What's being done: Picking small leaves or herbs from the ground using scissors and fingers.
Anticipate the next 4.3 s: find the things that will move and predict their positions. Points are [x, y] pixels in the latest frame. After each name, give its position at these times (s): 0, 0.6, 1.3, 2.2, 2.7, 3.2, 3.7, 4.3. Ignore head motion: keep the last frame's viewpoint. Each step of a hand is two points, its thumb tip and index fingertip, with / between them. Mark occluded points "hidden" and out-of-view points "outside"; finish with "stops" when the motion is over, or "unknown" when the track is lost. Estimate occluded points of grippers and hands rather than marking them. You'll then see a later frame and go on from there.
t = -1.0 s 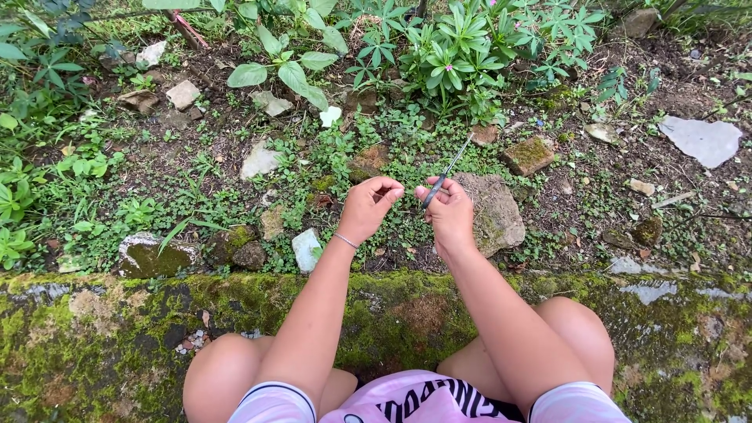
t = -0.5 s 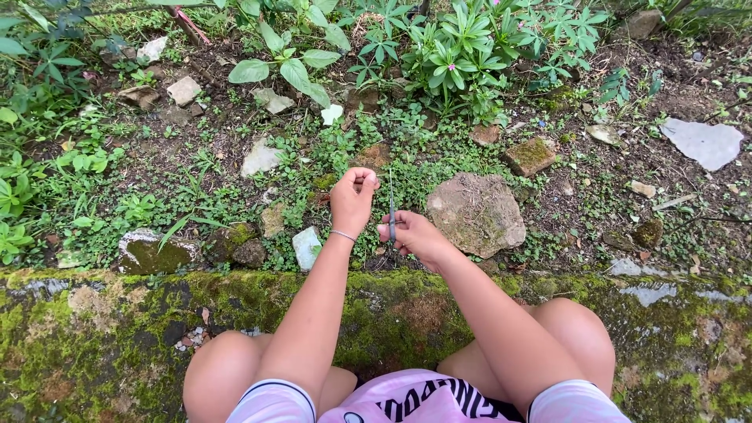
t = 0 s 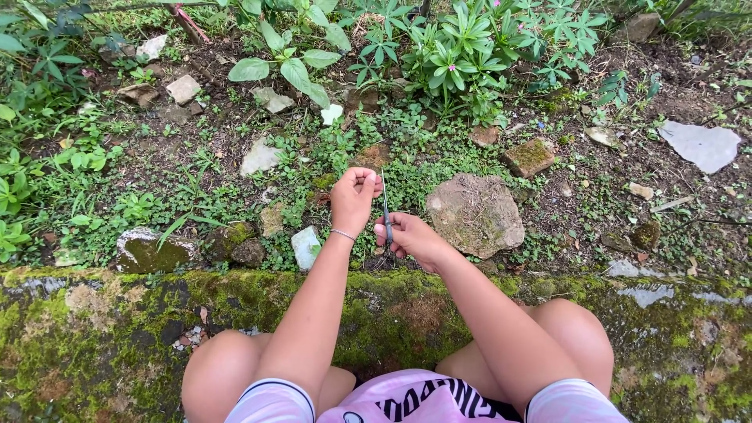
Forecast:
dark-handled scissors: [385, 210] [389, 207] [390, 203] [388, 207] [429, 177] [433, 176] [435, 176] [395, 201]
left hand: [373, 174]/[374, 175] [375, 178]/[376, 179] [373, 174]/[376, 176] [375, 177]/[378, 174] [396, 195]/[399, 189] [402, 202]/[404, 185] [402, 199]/[402, 195] [371, 173]/[373, 171]
right hand: [376, 229]/[375, 227] [380, 224]/[379, 223] [381, 223]/[381, 224] [380, 227]/[381, 227] [406, 194]/[411, 184] [409, 192]/[418, 183] [411, 192]/[421, 182] [385, 211]/[386, 205]

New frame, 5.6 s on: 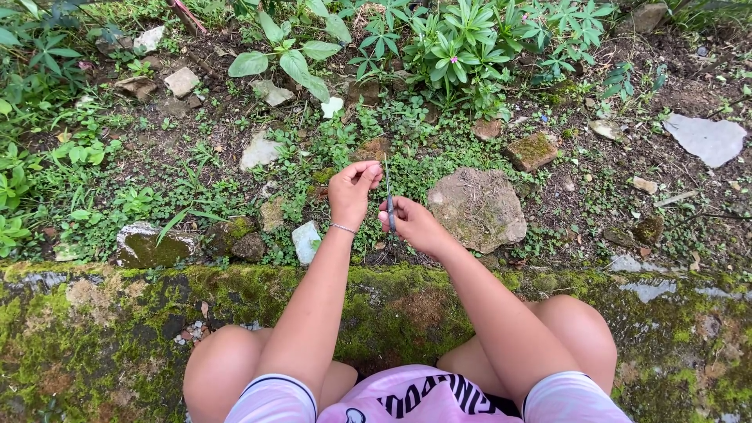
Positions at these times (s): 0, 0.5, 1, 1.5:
left hand: [375, 167]/[378, 163] [377, 168]/[378, 163] [361, 160]/[368, 163] [372, 189]/[365, 178]
right hand: [380, 214]/[380, 211] [379, 217]/[378, 216] [381, 215]/[384, 214] [388, 220]/[403, 210]

